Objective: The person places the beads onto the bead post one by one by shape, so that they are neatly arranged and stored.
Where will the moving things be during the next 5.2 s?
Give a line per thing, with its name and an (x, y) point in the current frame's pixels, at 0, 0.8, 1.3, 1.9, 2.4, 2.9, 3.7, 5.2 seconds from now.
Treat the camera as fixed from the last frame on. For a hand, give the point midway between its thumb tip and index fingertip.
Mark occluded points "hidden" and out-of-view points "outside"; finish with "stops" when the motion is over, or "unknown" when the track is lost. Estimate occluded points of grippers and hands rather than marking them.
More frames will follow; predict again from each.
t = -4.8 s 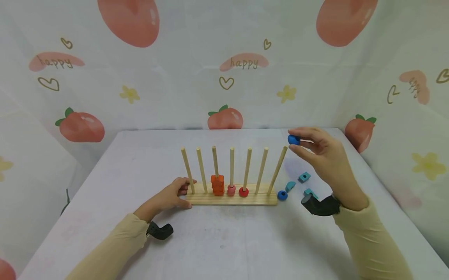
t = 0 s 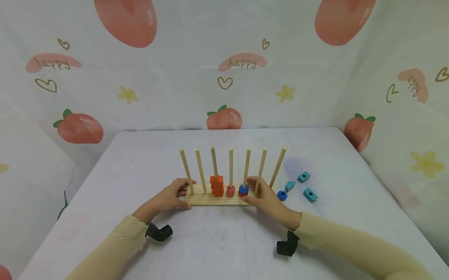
round blue bead: (282, 195) (282, 195) (282, 195) (281, 195) (283, 179) (291, 149) (280, 131) (249, 148)
right hand: (242, 189) (269, 198) (281, 189) (281, 197) (282, 182) (287, 150) (277, 131) (244, 149)

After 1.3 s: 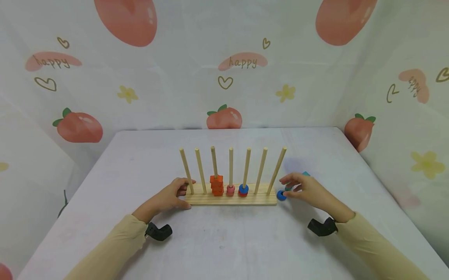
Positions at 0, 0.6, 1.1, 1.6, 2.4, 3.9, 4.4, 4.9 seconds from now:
round blue bead: (281, 195) (281, 195) (283, 179) (291, 149) (280, 131) (249, 148) (249, 150) (249, 151)
right hand: (281, 189) (281, 197) (282, 182) (288, 149) (277, 131) (244, 148) (243, 150) (243, 152)

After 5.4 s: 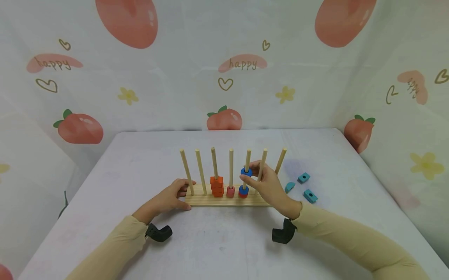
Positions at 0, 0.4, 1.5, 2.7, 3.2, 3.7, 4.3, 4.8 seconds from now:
round blue bead: (246, 173) (244, 185) stops
teal half-round bead: (290, 187) (290, 187) (290, 187) (290, 187) (289, 186) (289, 186) (291, 165) (292, 152)
right hand: (241, 173) (239, 188) (240, 185) (287, 182) (285, 185) (285, 190) (286, 166) (287, 153)

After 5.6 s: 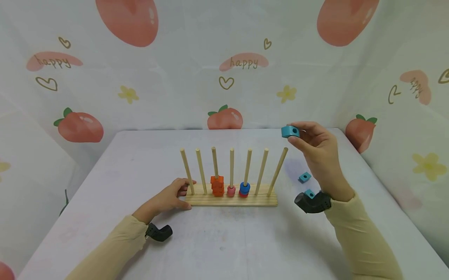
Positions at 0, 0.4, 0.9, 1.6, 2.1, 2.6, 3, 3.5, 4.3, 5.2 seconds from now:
teal half-round bead: (290, 131) (276, 139) (267, 146) (263, 160) (260, 179) (257, 191) stops
teal half-round bead: (309, 194) (309, 194) (309, 194) (309, 194) (309, 194) (309, 194) (309, 194) (309, 194) (309, 194) (304, 177)
right hand: (290, 133) (274, 138) (264, 146) (262, 163) (258, 182) (255, 194) (254, 196) (256, 193) (303, 191) (301, 178)

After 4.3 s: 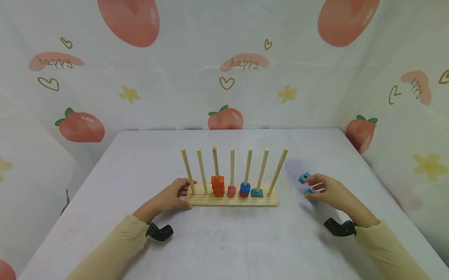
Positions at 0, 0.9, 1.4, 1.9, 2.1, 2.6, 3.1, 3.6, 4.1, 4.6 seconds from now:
teal half-round bead: (310, 194) (305, 177) (300, 141) (281, 132) (271, 138) (267, 146) (266, 151) (263, 166) (258, 183) (257, 189)
right hand: (303, 191) (301, 178) (299, 139) (282, 133) (272, 138) (267, 146) (264, 152) (263, 168) (258, 185) (257, 193)

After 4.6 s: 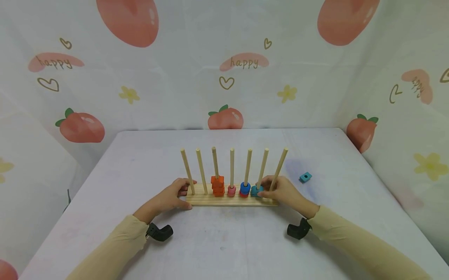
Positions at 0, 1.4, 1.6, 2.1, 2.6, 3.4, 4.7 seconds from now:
teal half-round bead: (305, 177) (305, 177) (305, 177) (305, 177) (305, 177) (295, 148) (272, 145)
right hand: (257, 193) (289, 171) (295, 170) (302, 174) (301, 180) (291, 150) (268, 145)

